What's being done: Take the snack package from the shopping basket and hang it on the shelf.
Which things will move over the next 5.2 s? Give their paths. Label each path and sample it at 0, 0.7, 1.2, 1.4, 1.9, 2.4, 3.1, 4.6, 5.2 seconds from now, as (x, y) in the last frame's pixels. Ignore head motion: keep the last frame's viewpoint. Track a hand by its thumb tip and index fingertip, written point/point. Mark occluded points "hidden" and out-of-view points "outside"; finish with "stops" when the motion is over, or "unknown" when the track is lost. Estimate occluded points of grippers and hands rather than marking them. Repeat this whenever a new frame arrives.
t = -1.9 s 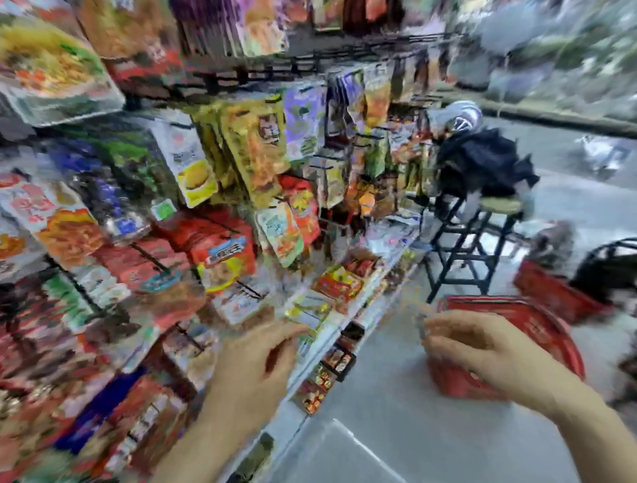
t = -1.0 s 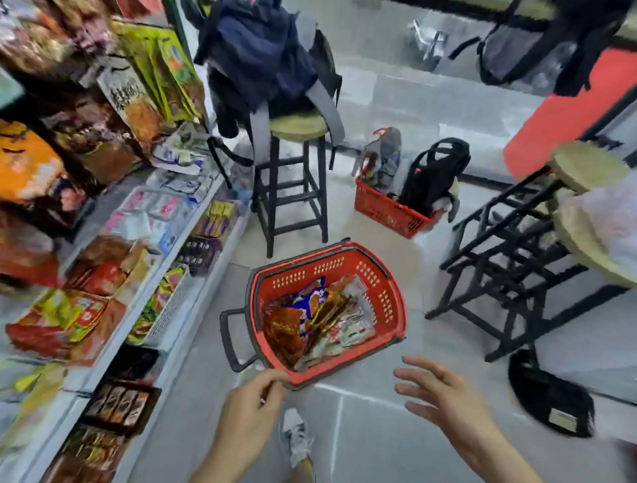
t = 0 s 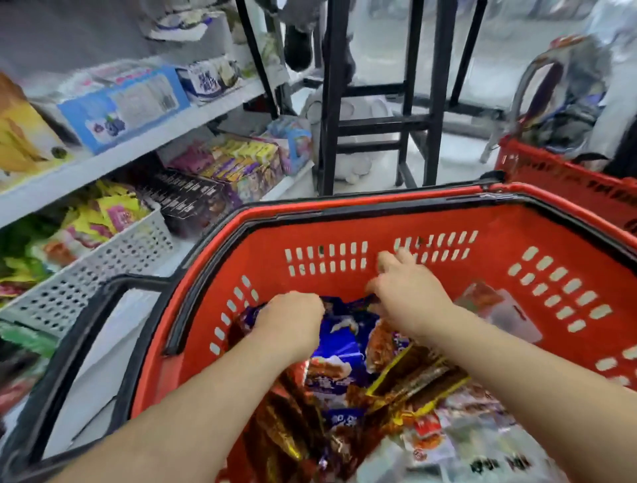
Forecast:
blue spicy cabbage snack packet: (323, 344) (349, 324) (290, 298) (275, 270) (312, 403) (318, 417) (348, 410) hidden hidden
blue spicy cabbage snack packet: (378, 334) (432, 282) (453, 280) (473, 272) (421, 301) (422, 323) (459, 324) hidden hidden
blue spicy cabbage snack packet: hidden (452, 305) (545, 289) (568, 313) (520, 338) (503, 328) hidden hidden hidden
orange snack packet: hidden hidden hidden hidden (348, 352) (335, 366) (365, 339) hidden hidden
left hand: (309, 330)/(305, 331) (366, 261)/(349, 283) (327, 244)/(318, 253) (320, 221)/(326, 219) (315, 368)/(305, 360) (310, 370)/(307, 353) (334, 347)/(363, 343) unknown
right hand: (366, 301)/(365, 279) (402, 280)/(404, 265) (468, 221)/(500, 232) (493, 210)/(492, 186) (437, 246)/(405, 198) (425, 277)/(432, 237) (456, 248)/(429, 196) unknown

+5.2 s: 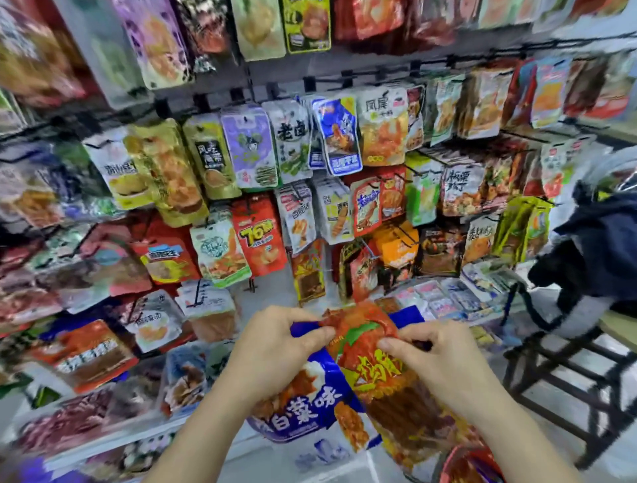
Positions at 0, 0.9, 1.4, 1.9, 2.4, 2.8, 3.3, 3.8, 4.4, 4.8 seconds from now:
blue spicy cabbage snack packet: (309, 403) (308, 314) (313, 310) (310, 308) (310, 303) (311, 303) (302, 308) (301, 311) (291, 292) (292, 313)
blue spicy cabbage snack packet: (406, 321) (357, 285) (349, 283) (340, 280) (339, 268) (342, 266) (346, 308) (349, 303) (346, 310) (336, 312)
orange snack packet: (388, 383) (338, 297) (332, 295) (329, 294) (331, 291) (333, 291) (327, 294) (318, 288) (311, 273) (308, 293)
left hand: (334, 323)/(321, 351) (313, 277)/(304, 289) (310, 284)/(316, 277) (314, 277)/(312, 282) (315, 271)/(314, 274) (320, 270)/(319, 273) (313, 277)/(311, 277) (304, 276)/(303, 281) (299, 259)/(295, 267) (299, 286)/(290, 294)
right hand: (377, 341)/(393, 361) (341, 287)/(359, 306) (338, 282)/(350, 301) (328, 283)/(334, 289) (325, 271)/(333, 276) (328, 267)/(332, 275) (326, 266)/(337, 282) (337, 278)/(342, 285) (346, 288)/(348, 294) (340, 291)/(334, 296)

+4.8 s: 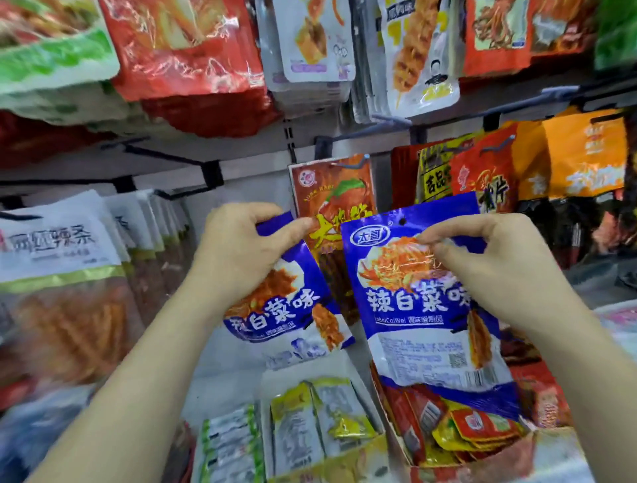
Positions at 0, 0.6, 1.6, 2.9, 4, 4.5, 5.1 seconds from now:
blue spicy cabbage snack packet: (284, 304) (309, 357) (228, 314) (214, 293) (180, 298) (199, 289) (224, 263)
blue spicy cabbage snack packet: (423, 304) (396, 360) (360, 317) (310, 287) (287, 277) (298, 275) (301, 266)
left hand: (309, 217)/(281, 243) (331, 218)/(297, 254) (173, 234)/(191, 239) (144, 196)/(140, 184) (153, 178)/(156, 185) (172, 185)/(172, 179) (241, 302)/(203, 223)
right hand: (431, 239)/(418, 243) (311, 276)/(330, 293) (357, 252)/(345, 252) (236, 182)/(253, 220) (219, 184)/(232, 211) (232, 186)/(247, 214) (242, 183)/(259, 210)

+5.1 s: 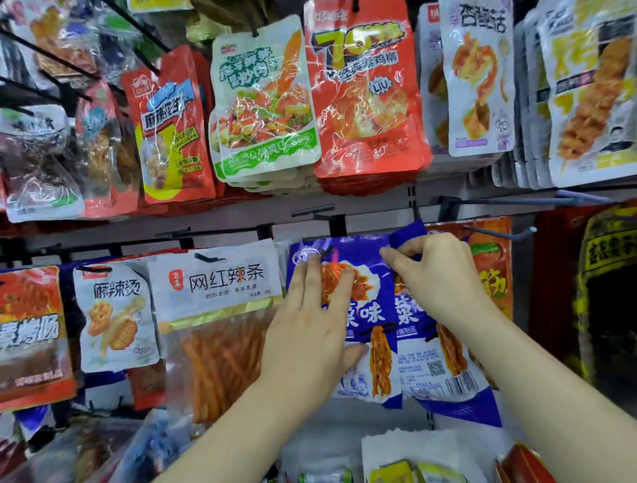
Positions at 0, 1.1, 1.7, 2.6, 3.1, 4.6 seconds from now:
blue spicy cabbage snack packet: (353, 317) (360, 270) hidden hidden hidden hidden
blue spicy cabbage snack packet: (438, 334) (436, 393) (348, 361) (353, 338) (350, 304) hidden
blue spicy cabbage snack packet: hidden hidden (440, 376) (441, 368) (477, 380) (339, 347)
left hand: (366, 359)/(337, 275) (395, 305)/(397, 306) (316, 242)/(314, 244) (359, 359)/(331, 292) (368, 311)/(367, 281) (312, 237)/(306, 241)
right hand: (382, 243)/(393, 269) (430, 322)/(441, 263) (375, 266)/(435, 305) (384, 290)/(398, 306) (451, 286)/(453, 265) (338, 239)/(348, 263)

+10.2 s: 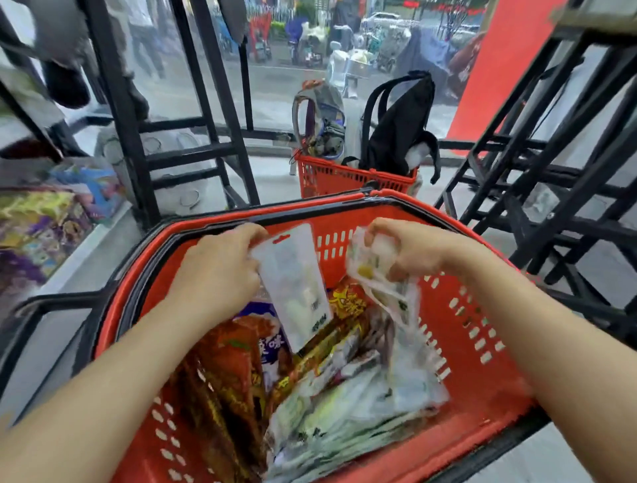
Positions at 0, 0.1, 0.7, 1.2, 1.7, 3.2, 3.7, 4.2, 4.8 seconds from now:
translucent white snack packet: (296, 287) (272, 263) (116, 262) hidden hidden hidden hidden hidden hidden
bunch of white and green snack packets: (383, 279) (378, 236) (259, 172) outside hidden hidden hidden hidden hidden
left hand: (253, 256)/(270, 233) (226, 240)/(250, 234) (31, 184)/(55, 194) unknown
right hand: (394, 275)/(367, 245) (394, 242)/(369, 190) (298, 252)/(286, 189) outside unknown

